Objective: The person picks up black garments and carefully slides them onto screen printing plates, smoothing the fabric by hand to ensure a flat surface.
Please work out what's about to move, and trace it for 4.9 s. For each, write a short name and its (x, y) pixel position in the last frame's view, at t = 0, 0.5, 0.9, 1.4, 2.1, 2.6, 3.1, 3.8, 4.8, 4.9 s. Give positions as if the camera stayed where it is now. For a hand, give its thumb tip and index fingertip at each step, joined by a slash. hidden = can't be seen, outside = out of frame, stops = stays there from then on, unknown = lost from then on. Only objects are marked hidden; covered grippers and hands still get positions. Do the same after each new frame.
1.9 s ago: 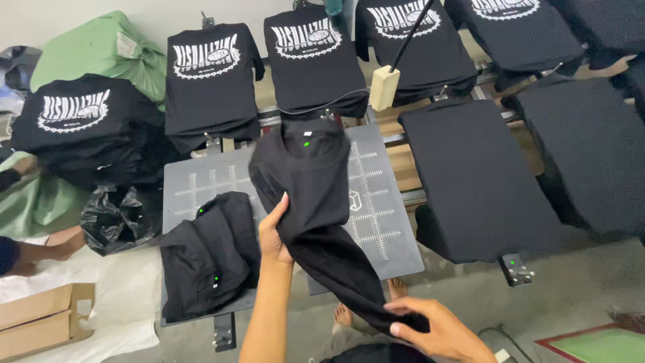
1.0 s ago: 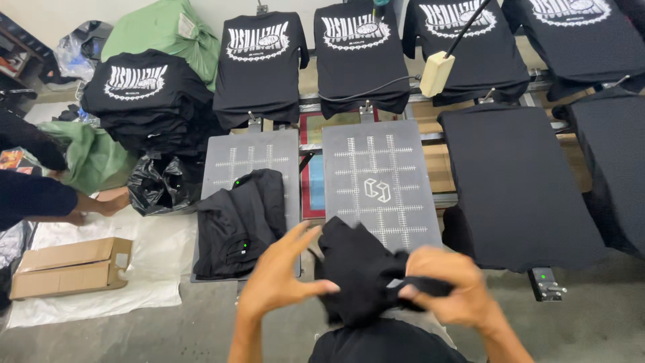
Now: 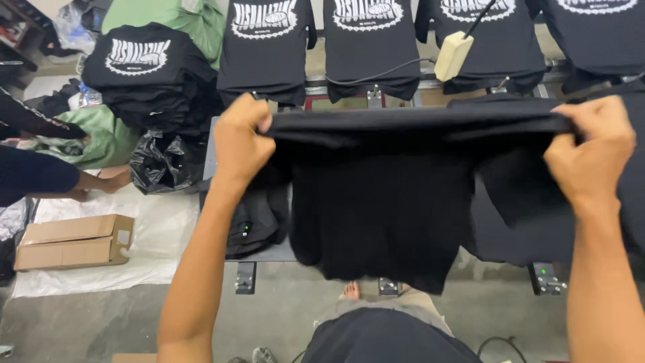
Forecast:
plain black T-shirt: (388, 192) (389, 176) (383, 192) (383, 180) (385, 190) (410, 258) (454, 302) (403, 361) (384, 176) (384, 177)
left hand: (258, 144)/(257, 137) (261, 239)/(262, 231) (332, 253)/(335, 249) (396, 206)/(392, 202) (364, 179)/(367, 171) (300, 280)/(277, 283) (278, 253)/(266, 262) (335, 303)/(333, 301) (332, 108)/(329, 110) (339, 116)/(333, 114)
right hand: (573, 139)/(557, 113) (584, 249)/(562, 219) (468, 241)/(462, 237) (384, 142)/(383, 138) (397, 174)/(397, 166) (550, 258)/(550, 252) (499, 212)/(501, 211) (459, 306)/(458, 302) (426, 108)/(428, 106) (422, 117)/(427, 112)

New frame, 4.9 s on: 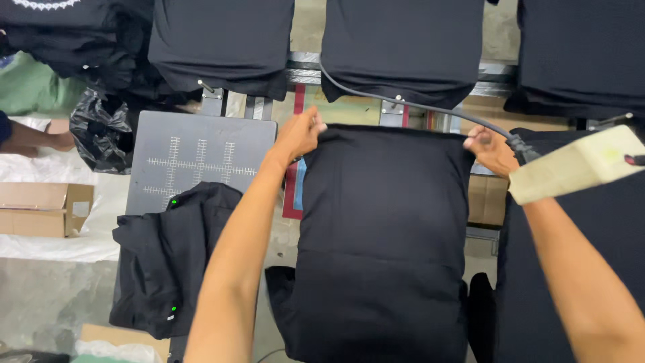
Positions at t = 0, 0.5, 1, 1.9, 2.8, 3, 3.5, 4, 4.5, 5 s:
plain black T-shirt: (381, 242) (383, 234) (379, 249) (377, 257) (379, 248) stops
left hand: (327, 139)/(319, 132) (315, 124)/(310, 125) (309, 281)/(295, 256) (276, 340)/(278, 341) (296, 296)/(292, 301) (295, 297)/(289, 304) (287, 278)/(286, 283) (291, 293)/(290, 291) (288, 342)/(290, 338) (278, 333)/(278, 330)
right hand: (461, 147)/(470, 138) (464, 134)/(468, 132) (451, 301)/(458, 280) outside (449, 322)/(456, 320) (447, 320)/(454, 320) (463, 302)/(465, 305) (458, 316)/(463, 317) (451, 362)/(446, 361) outside

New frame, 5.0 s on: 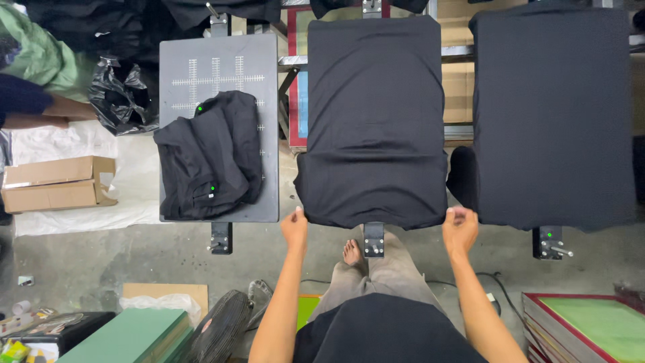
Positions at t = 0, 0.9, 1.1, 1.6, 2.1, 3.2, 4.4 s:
left hand: (301, 212)/(300, 215) (309, 152)/(305, 154) (309, 152)/(306, 155) (354, 225)/(353, 213) (345, 232)/(348, 230) (373, 229)/(383, 215) (388, 237)/(404, 225)
right hand: (450, 214)/(455, 215) (449, 155)/(453, 155) (447, 158)/(450, 156) (410, 226)/(408, 218) (408, 232)/(407, 231) (404, 234)/(405, 230) (435, 246)/(432, 240)

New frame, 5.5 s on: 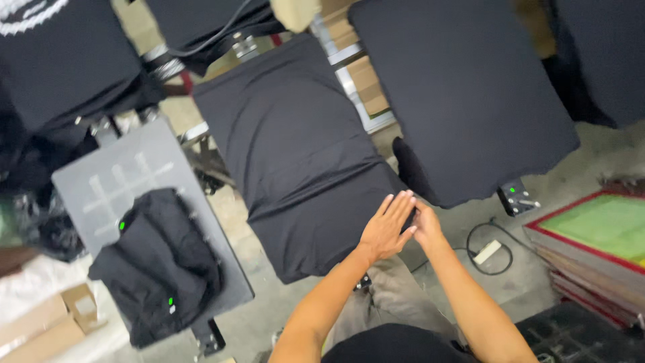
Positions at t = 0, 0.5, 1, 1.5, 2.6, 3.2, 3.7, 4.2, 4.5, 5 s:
plain black T-shirt: (300, 159) (297, 163) (295, 167) (281, 167) (283, 163) (297, 158) (298, 157) (299, 156) (294, 158) (297, 145)
left hand: (417, 235)/(413, 205) (308, 290)/(309, 283) (284, 277)/(299, 273) (278, 277)/(285, 274) (260, 284)/(259, 276) (317, 251)/(311, 227) (323, 243)/(306, 223) (272, 250)/(253, 244) (225, 177)/(211, 174) (201, 91)/(200, 85)
right hand: (413, 199)/(407, 202) (376, 227)/(373, 206) (349, 236)/(341, 210) (298, 277)/(285, 253) (274, 291)/(258, 275) (374, 226)/(377, 198) (338, 232)/(333, 206) (382, 202)/(397, 179) (363, 108)/(367, 93) (314, 40)/(313, 34)

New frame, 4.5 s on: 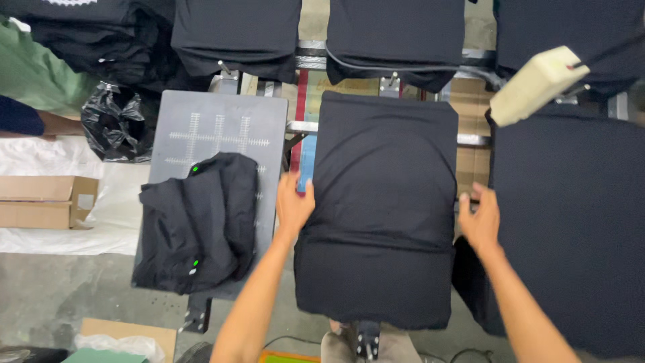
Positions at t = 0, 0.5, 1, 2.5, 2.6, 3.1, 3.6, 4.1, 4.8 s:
plain black T-shirt: (381, 210) (383, 196) (382, 187) (380, 206) (379, 206) (379, 209) (379, 205) (380, 198) (384, 189)
left hand: (311, 189)/(301, 180) (329, 104)/(331, 98) (319, 100)/(313, 91) (317, 138)/(321, 137) (316, 137)/(321, 139) (312, 139)/(316, 143) (319, 138)/(323, 143) (340, 188)/(338, 176) (372, 159)/(364, 128)
right hand: (463, 203)/(475, 192) (447, 119)/(447, 113) (458, 109)/(460, 106) (451, 155)/(447, 149) (451, 155)/(449, 150) (445, 155)/(446, 157) (445, 154)/(446, 156) (457, 187)/(456, 179) (407, 150)/(421, 125)

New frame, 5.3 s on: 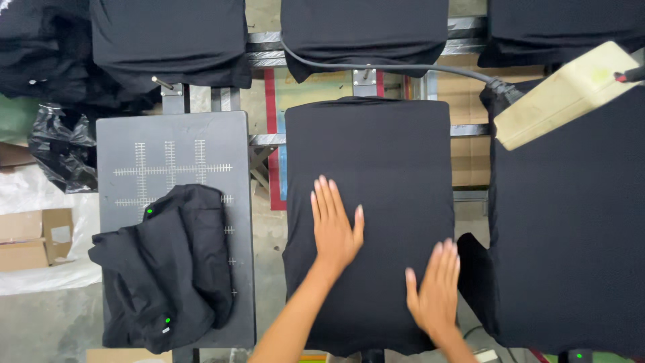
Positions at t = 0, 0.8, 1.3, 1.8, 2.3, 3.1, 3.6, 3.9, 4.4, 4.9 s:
plain black T-shirt: (371, 224) (360, 217) (358, 218) (352, 225) (361, 208) (372, 227) (372, 227) (372, 227) (371, 217) (371, 221)
left hand: (363, 214)/(333, 188) (286, 188)/(293, 193) (293, 187)/(300, 189) (318, 250)/(314, 220) (323, 126)/(295, 100) (370, 241)/(347, 206) (370, 281)/(353, 246) (344, 239)/(311, 209) (294, 164)/(286, 152) (287, 204)/(291, 206)
right hand: (409, 273)/(438, 247) (387, 142)/(416, 120) (270, 166)/(286, 139) (325, 225)/(330, 196) (379, 122)/(385, 96) (441, 111)/(448, 90) (392, 296)/(416, 266) (391, 211)/(430, 176) (396, 119)/(433, 96) (292, 245)/(289, 215)

